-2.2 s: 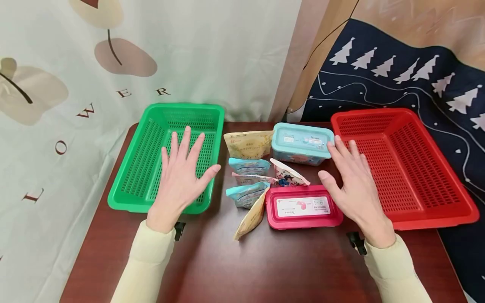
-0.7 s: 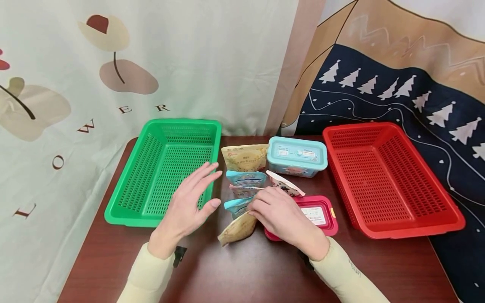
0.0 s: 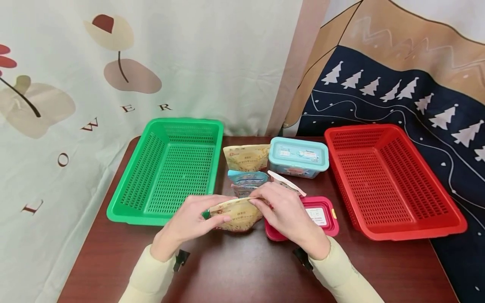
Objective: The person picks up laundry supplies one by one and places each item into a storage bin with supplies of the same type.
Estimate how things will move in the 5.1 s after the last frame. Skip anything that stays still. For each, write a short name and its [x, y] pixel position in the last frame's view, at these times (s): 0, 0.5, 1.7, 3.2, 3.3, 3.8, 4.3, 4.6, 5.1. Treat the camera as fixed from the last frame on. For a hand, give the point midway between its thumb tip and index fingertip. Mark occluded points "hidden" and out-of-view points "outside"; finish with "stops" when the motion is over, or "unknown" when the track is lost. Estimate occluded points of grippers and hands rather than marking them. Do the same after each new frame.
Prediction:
yellow stand-up pouch: [238, 215] [238, 216] [187, 145] [193, 139] stops
left hand: [226, 209] [219, 207] [160, 130] [172, 130] [172, 128] [177, 117] [194, 129] [205, 144] [221, 177]
right hand: [243, 203] [241, 205] [199, 130] [198, 129] [197, 128] [208, 118] [241, 146] [255, 160] [266, 183]

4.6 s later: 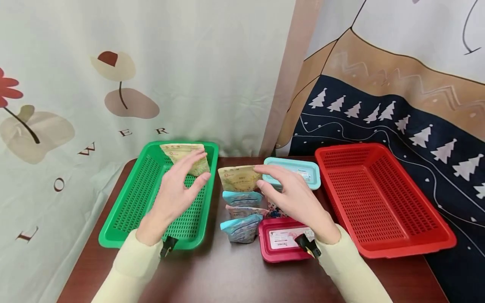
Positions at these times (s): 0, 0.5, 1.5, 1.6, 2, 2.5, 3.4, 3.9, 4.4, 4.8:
blue stand-up pouch: [242, 229] [242, 229] [242, 229] [242, 229] [242, 229] [242, 229] [241, 228] [238, 227] [228, 226] [211, 222]
left hand: [201, 163] [216, 195] [232, 223] [232, 222] [231, 224] [229, 221] [227, 217] [224, 216] [212, 215] [192, 208]
right hand: [249, 177] [260, 200] [246, 220] [246, 220] [243, 217] [243, 219] [243, 217] [241, 217] [230, 218] [214, 215]

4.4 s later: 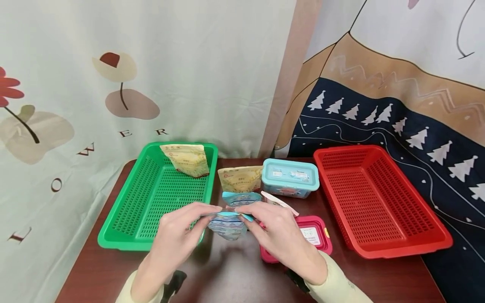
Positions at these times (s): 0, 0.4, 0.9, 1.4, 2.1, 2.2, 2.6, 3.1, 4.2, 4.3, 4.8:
blue stand-up pouch: [228, 226] [212, 222] [188, 197] [182, 170] [188, 166] [189, 167] [191, 170] stops
left hand: [212, 214] [193, 207] [163, 182] [157, 153] [166, 152] [167, 154] [170, 159] [170, 162] [205, 172] [209, 174] [224, 197]
right hand: [230, 217] [215, 215] [190, 183] [182, 155] [185, 152] [186, 154] [188, 159] [191, 166] [250, 169] [256, 171] [264, 193]

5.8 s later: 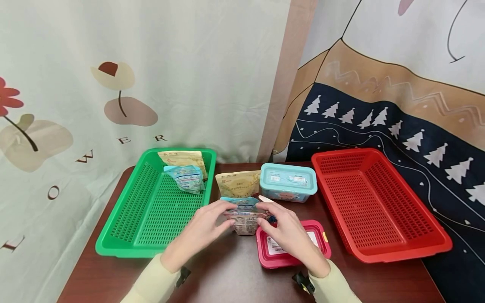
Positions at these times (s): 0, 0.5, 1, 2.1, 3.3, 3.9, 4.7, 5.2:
pink stand-up pouch: [245, 223] [245, 223] [244, 223] [242, 225] [226, 216] [197, 206] [176, 184] [181, 187]
left hand: [229, 216] [230, 216] [230, 216] [225, 215] [205, 203] [171, 189] [148, 167] [156, 175]
right hand: [250, 214] [248, 215] [247, 213] [245, 216] [230, 207] [198, 192] [173, 170] [179, 176]

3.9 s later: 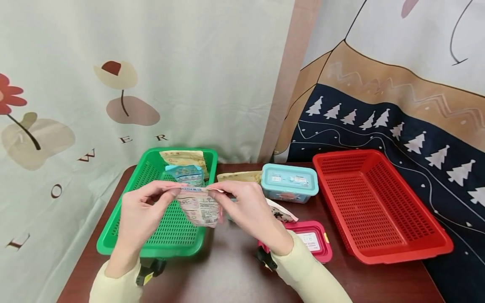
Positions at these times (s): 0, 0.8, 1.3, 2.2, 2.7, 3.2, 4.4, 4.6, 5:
pink stand-up pouch: [199, 206] [178, 184] [183, 187] [187, 190] stops
left hand: [173, 189] [150, 166] [158, 175] [161, 180] [163, 179] [172, 176] [227, 198] [227, 200] [225, 202]
right hand: [200, 192] [175, 169] [180, 176] [187, 183] [184, 179] [201, 178] [240, 198] stops

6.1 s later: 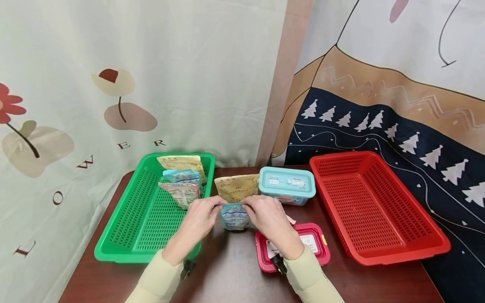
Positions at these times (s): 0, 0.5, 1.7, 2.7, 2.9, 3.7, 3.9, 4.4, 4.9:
blue stand-up pouch: [235, 217] [234, 216] [217, 203] [175, 197] [173, 198] [175, 204] [178, 206] stops
left hand: [218, 207] [217, 206] [196, 191] [152, 182] [149, 184] [150, 192] [151, 194] [153, 195] [155, 199]
right hand: [234, 207] [234, 205] [219, 192] [176, 186] [174, 187] [172, 192] [174, 193] [174, 196] [174, 200]

